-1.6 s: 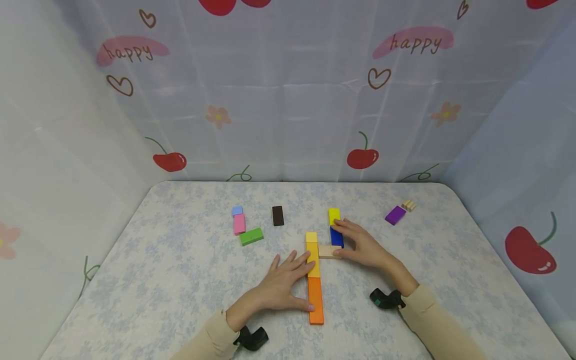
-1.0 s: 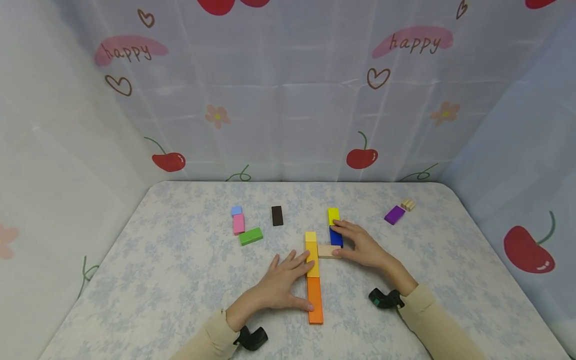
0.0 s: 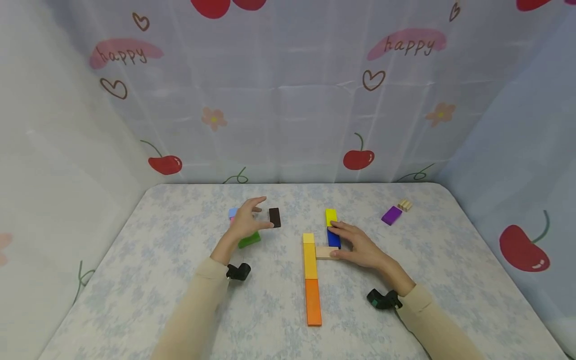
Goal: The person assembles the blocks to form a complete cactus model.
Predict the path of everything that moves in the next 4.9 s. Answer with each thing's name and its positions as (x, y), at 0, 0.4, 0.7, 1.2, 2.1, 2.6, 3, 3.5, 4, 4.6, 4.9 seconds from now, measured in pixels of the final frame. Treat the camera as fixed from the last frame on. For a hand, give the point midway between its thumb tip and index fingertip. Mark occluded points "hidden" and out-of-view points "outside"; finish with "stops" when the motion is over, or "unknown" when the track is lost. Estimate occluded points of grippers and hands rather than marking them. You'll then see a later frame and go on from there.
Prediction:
dark brown block: (275, 217) (275, 217) (275, 217) (275, 217) (277, 215) (293, 215) (304, 218) (307, 222) stops
left hand: (273, 211) (274, 214) (274, 216) (275, 216) (278, 215) (293, 214) (304, 218) (307, 222) stops

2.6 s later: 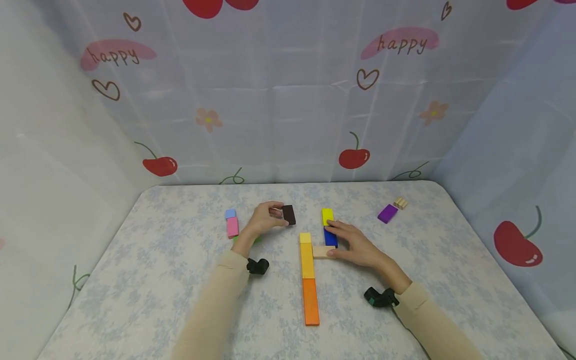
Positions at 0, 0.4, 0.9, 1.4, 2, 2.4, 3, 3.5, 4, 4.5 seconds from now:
dark brown block: (289, 215) (300, 217) (303, 222) stops
left hand: (289, 214) (300, 217) (303, 221) (304, 223) (304, 223) (304, 223) (304, 224) (306, 226) (312, 249) unknown

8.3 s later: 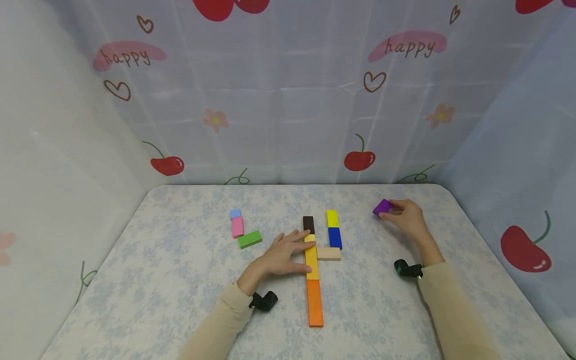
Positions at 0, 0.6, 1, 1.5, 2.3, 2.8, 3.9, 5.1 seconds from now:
purple block: (383, 208) (348, 196) (329, 196) (314, 199) (308, 206) stops
right hand: (388, 207) (353, 195) (333, 195) (318, 198) (311, 205) (310, 207) (311, 207) (366, 204)

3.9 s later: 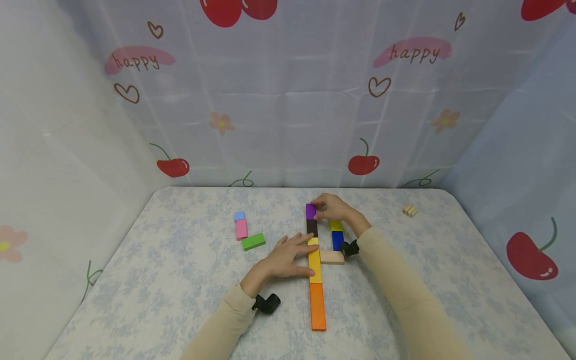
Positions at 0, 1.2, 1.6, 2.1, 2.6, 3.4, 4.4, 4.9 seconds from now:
small ridged wooden piece: (409, 211) (409, 211) (409, 211) (409, 211) (409, 211) (410, 210) (397, 199) (370, 186)
right hand: (315, 210) (370, 207) (402, 200) (415, 202) (415, 207) (415, 209) (402, 198) (375, 185)

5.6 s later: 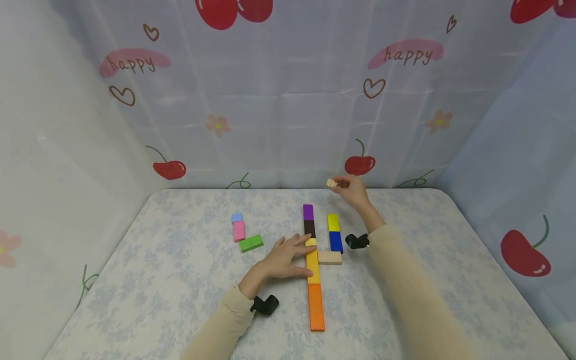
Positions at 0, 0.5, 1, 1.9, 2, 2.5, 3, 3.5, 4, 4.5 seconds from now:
small ridged wooden piece: (331, 183) (315, 188) (310, 194) (308, 198) stops
right hand: (335, 184) (319, 188) (314, 194) (312, 198) (312, 198) (312, 199) (313, 199) (315, 194) (327, 207) (338, 229)

